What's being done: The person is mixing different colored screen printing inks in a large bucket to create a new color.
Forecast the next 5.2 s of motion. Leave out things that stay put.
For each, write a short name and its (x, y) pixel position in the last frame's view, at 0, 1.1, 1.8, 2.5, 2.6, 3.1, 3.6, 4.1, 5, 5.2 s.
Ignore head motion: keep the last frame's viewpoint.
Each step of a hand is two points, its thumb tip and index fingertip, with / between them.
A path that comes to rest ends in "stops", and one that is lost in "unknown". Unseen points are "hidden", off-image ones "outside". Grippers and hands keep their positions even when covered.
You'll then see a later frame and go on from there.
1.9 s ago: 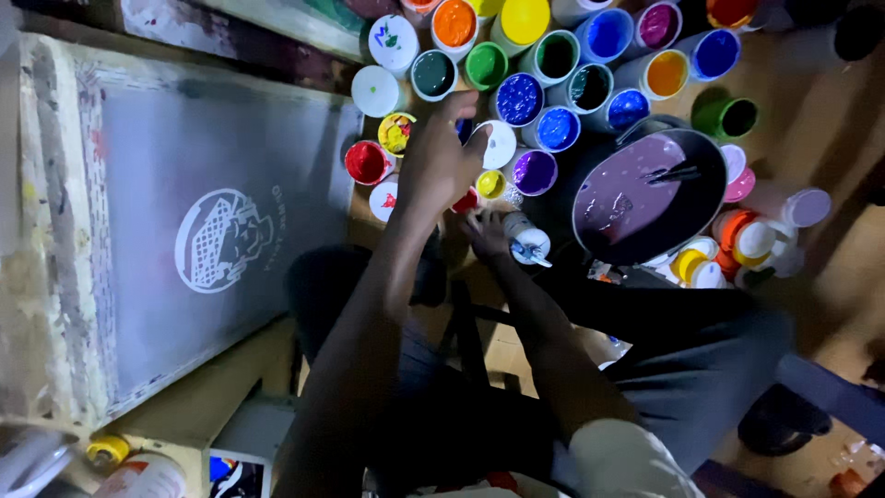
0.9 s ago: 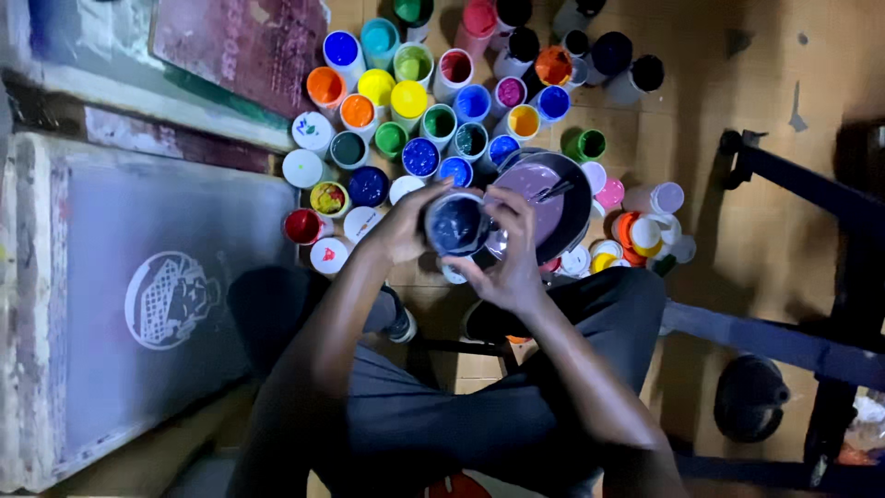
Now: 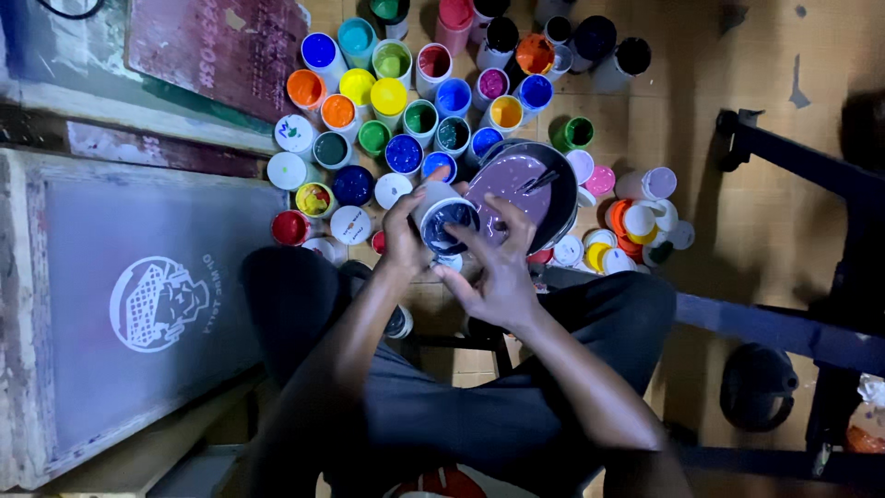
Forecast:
white jar of dark blue ink: (445, 221) (441, 206) (440, 203) (429, 200) (428, 197) (430, 196) (427, 187) (443, 194) (445, 201) (445, 204)
small ink-stained scraper: hidden hidden hidden (441, 207) (446, 205) (469, 201) (473, 199) (454, 193) hidden hidden
left hand: (424, 185)/(438, 170) (425, 173)/(429, 160) (428, 171)/(432, 159) (414, 165)/(419, 156) (409, 163)/(416, 154) (408, 160)/(420, 149) (401, 159)/(418, 153) (430, 169)/(436, 159) (436, 180)/(442, 166) (441, 182)/(443, 169)
right hand: (434, 267)/(448, 229) (428, 244)/(435, 222) (429, 232)/(436, 223) (449, 209)/(446, 204) (456, 207)/(453, 198) (478, 185)/(480, 188) (475, 184)/(477, 183) (455, 200)/(452, 190) (449, 211)/(445, 202) (447, 211)/(444, 206)

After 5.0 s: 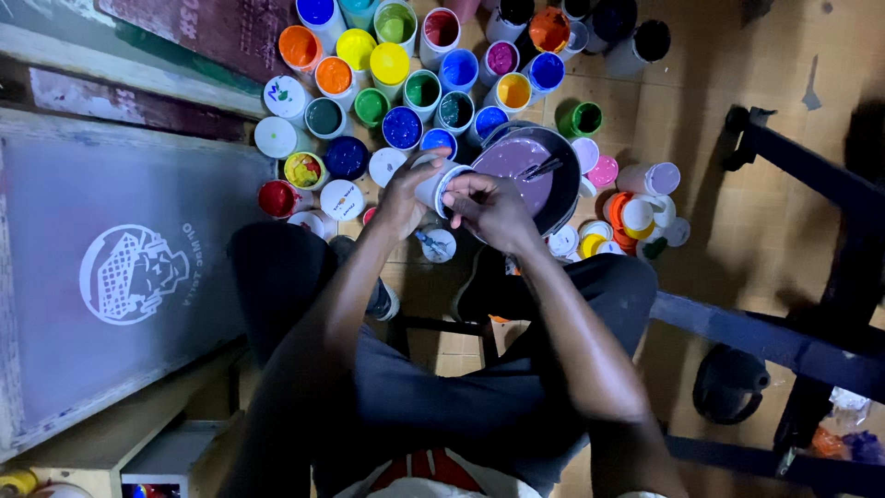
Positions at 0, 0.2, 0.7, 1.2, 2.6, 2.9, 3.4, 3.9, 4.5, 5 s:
small ink-stained scraper: hidden hidden hidden hidden hidden hidden (476, 187) (472, 182) (481, 188) (463, 205)
right hand: (447, 200)/(445, 189) (445, 200)/(443, 194) (449, 206)/(447, 199) (452, 201)/(450, 206) (445, 222)/(439, 213) (451, 218)/(446, 205) (476, 193)/(474, 180) (482, 187)/(476, 174) (494, 186)/(484, 176) (459, 223)/(456, 209)

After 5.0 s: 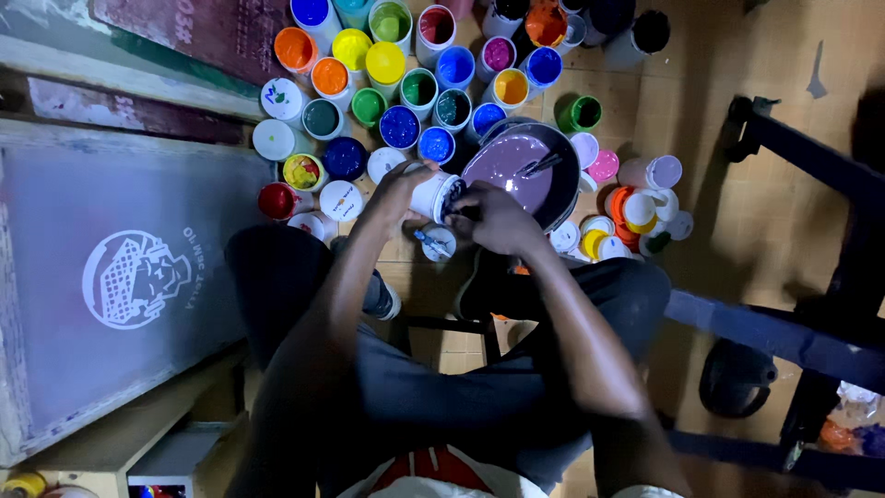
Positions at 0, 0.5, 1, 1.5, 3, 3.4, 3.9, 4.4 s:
white jar of dark blue ink: (437, 196) (433, 194) (441, 203) (438, 198) (438, 171) stops
small ink-stained scraper: (458, 205) (461, 201) (478, 187) (477, 193) (467, 154) (466, 156) (471, 159) (476, 153)
left hand: (437, 163)/(430, 160) (432, 162)/(426, 163) (439, 164)/(443, 174) (436, 169)/(445, 173) (423, 144)/(443, 156) (420, 144)/(441, 150) (426, 151)/(437, 135) (411, 145)/(435, 133)
right hand: (455, 222)/(451, 209) (459, 213)/(458, 201) (487, 184)/(483, 183) (481, 200)/(469, 195) (485, 162)/(473, 152) (451, 163)/(463, 150) (457, 155)/(459, 153) (479, 155)/(478, 151)

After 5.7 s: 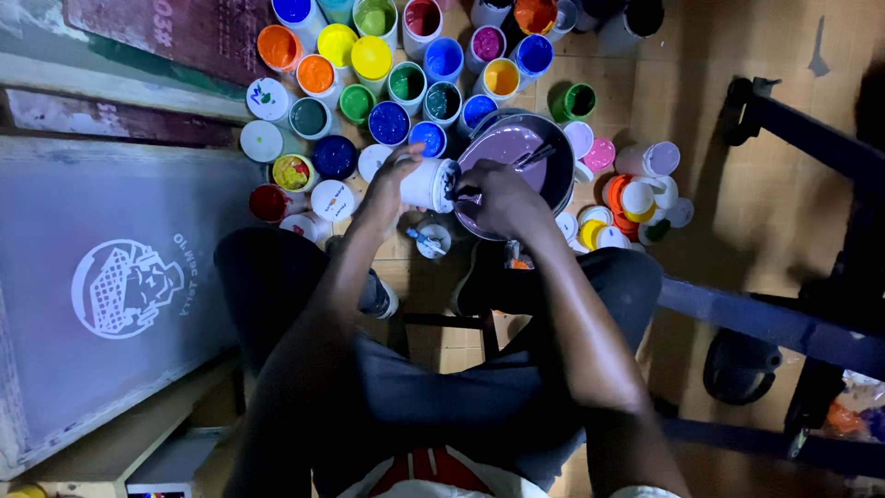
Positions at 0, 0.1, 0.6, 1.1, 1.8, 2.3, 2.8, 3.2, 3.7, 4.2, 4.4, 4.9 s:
small ink-stained scraper: (458, 192) (459, 194) (453, 203) (461, 207) (458, 206) (457, 205) (470, 187) (471, 183) (474, 176) (480, 172) (466, 182) (453, 210)
left hand: (417, 155)/(418, 142) (419, 158)/(420, 146) (423, 164)/(430, 165) (424, 170)/(435, 171) (430, 168)/(431, 171) (424, 166)/(427, 176) (421, 158)/(432, 169) (423, 160)/(433, 176) (420, 165)/(430, 170) (428, 164)/(436, 177) stops
right hand: (462, 205)/(457, 191) (462, 203)/(457, 194) (456, 210)/(455, 203) (462, 216)/(459, 210) (441, 226)/(439, 218) (453, 224)/(453, 209) (475, 197)/(470, 194) (475, 185)/(471, 185) (481, 168)/(477, 172) (487, 165)/(484, 165) (475, 184)/(467, 172) (445, 228)/(444, 218)

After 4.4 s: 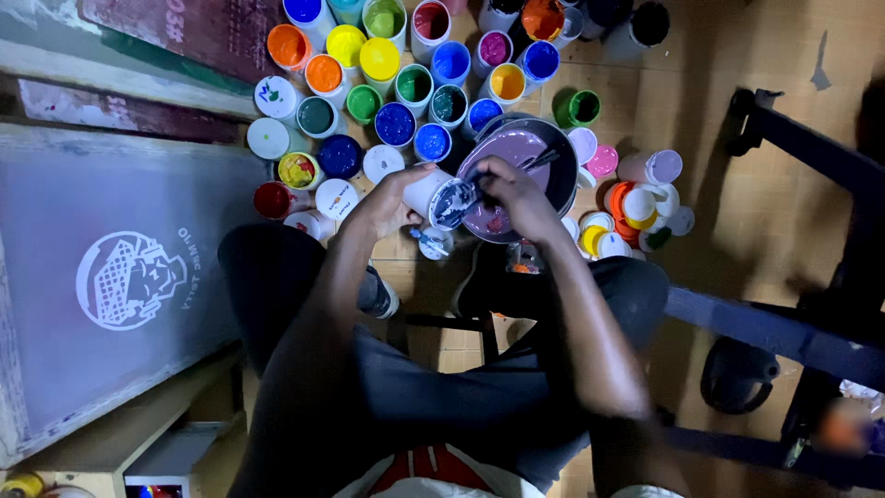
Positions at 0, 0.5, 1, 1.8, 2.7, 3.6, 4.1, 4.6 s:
small ink-stained scraper: (472, 183) (458, 210) (465, 205) (476, 196) (462, 207) hidden hidden hidden
left hand: (437, 165)/(441, 174) (439, 166)/(440, 175) (442, 171)/(443, 179) (440, 165)/(441, 179) (438, 162)/(442, 179) (443, 173)/(442, 190) stops
right hand: (481, 184)/(473, 173) (450, 228)/(449, 218) (451, 233)/(450, 224) (483, 209)/(476, 203) (458, 216)/(454, 211) (451, 230)/(447, 223) (454, 237)/(449, 232) (451, 236)/(444, 234)

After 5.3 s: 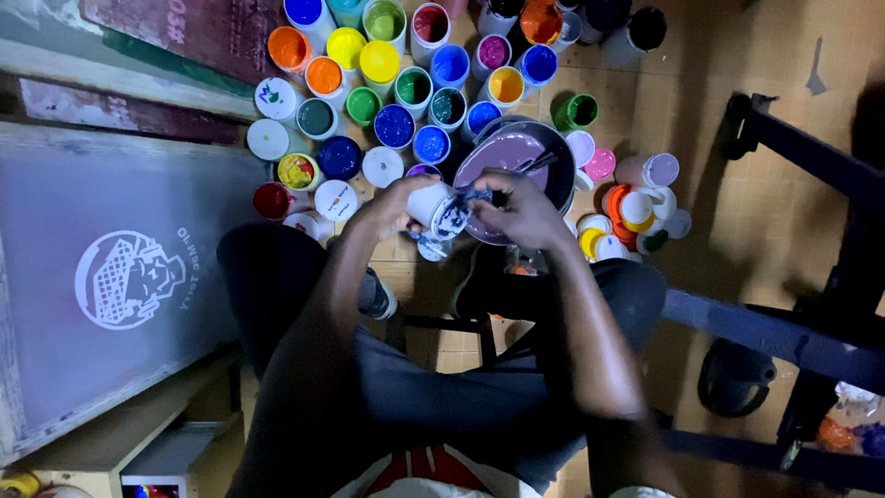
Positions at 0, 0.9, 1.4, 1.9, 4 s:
white jar of dark blue ink: (438, 210) (432, 171) (440, 179) (442, 179) (449, 189)
small ink-stained scraper: (473, 195) (492, 166) (467, 167) (465, 169) hidden
left hand: (439, 174)/(442, 185) (411, 145)/(428, 159) (430, 155)/(439, 162) (430, 156)/(438, 161) (421, 164)/(433, 160)
right hand: (470, 208)/(470, 201) (477, 170)/(486, 169) (469, 179)/(457, 161) (473, 185)/(460, 172) (530, 195)/(531, 201)

